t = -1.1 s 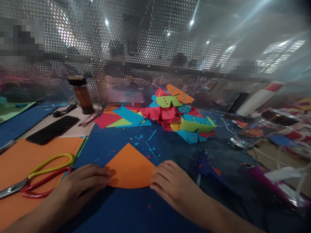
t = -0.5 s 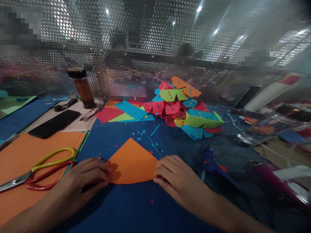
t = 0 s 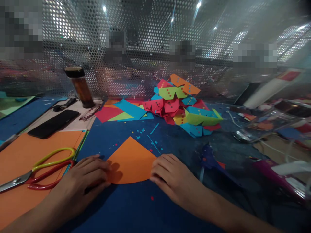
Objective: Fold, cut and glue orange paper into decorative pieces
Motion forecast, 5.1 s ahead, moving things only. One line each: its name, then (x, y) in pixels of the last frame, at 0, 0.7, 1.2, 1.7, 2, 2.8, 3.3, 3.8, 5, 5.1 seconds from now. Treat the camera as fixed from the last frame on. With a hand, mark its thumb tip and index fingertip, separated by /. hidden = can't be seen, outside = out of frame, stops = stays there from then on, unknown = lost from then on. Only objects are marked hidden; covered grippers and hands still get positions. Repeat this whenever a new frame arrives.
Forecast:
left hand: (108, 180)/(112, 177) (115, 184)/(116, 183) (114, 180)/(114, 183) (119, 181)/(120, 184) (120, 176)/(119, 183) (120, 176)/(118, 183) (121, 185)/(132, 187) (120, 184)/(133, 184) (121, 182)/(132, 181) (121, 182)/(132, 181)
right hand: (152, 176)/(153, 179) (151, 175)/(154, 179) (149, 178)/(152, 179) (149, 176)/(151, 179) (146, 181)/(150, 179) (146, 176)/(152, 178) stops

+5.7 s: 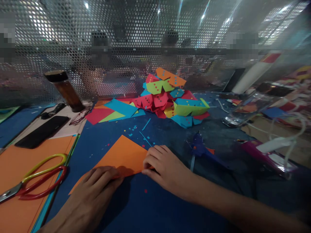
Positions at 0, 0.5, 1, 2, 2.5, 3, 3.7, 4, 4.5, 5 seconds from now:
left hand: (113, 186)/(124, 179) (127, 191)/(131, 179) (129, 192)/(132, 178) (128, 193)/(135, 176) stops
right hand: (143, 171)/(148, 170) (143, 169)/(146, 169) (144, 168)/(148, 169) (148, 167)/(153, 168) (150, 165)/(155, 167) (150, 166)/(156, 167) (151, 165)/(159, 165) (152, 165)/(160, 164) (155, 166)/(162, 166) (160, 163)/(165, 166)

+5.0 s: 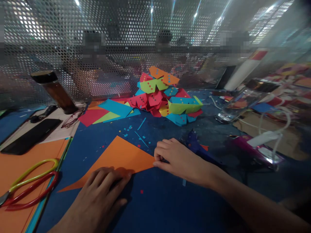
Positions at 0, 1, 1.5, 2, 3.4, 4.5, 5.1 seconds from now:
left hand: (122, 193)/(132, 176) (123, 194)/(132, 176) (124, 194)/(132, 175) (122, 193)/(131, 178) (111, 177)/(108, 183) (104, 179)/(100, 185) (97, 180)/(93, 187)
right hand: (155, 162)/(161, 165) (166, 158)/(169, 163) (171, 158)/(167, 160) (140, 167)/(143, 170) (133, 170)/(139, 171) stops

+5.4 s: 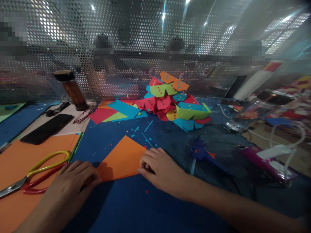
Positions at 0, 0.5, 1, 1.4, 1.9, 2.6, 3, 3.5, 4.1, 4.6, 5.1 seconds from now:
left hand: (102, 177)/(97, 182) (98, 179)/(90, 185) (93, 177)/(87, 184) (91, 178)/(83, 184) (88, 180)/(80, 185) (86, 179)/(78, 184) (95, 182)/(90, 185) (100, 176)/(91, 185) (99, 176)/(92, 181) (96, 175)/(94, 179) (95, 177)/(93, 180)

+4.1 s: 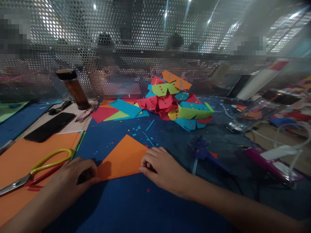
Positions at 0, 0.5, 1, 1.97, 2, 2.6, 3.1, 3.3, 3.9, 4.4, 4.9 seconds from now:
left hand: (101, 175)/(94, 179) (98, 173)/(95, 177) (97, 175)/(95, 178) (97, 173)/(95, 177) (97, 173)/(96, 177) (97, 174)/(95, 178) (94, 175)/(94, 181) (96, 176)/(99, 181) (103, 176)/(95, 184) (102, 176)/(93, 183) (101, 176)/(91, 184)

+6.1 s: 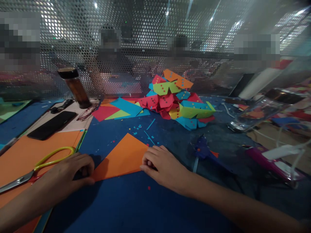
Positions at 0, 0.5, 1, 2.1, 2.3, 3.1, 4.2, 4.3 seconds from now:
left hand: (93, 175)/(88, 176) (84, 178)/(86, 179) (88, 176)/(89, 175) (105, 173)/(104, 179) (104, 173)/(109, 180) (110, 175)/(113, 177) (120, 171)/(121, 174) (120, 171)/(127, 174)

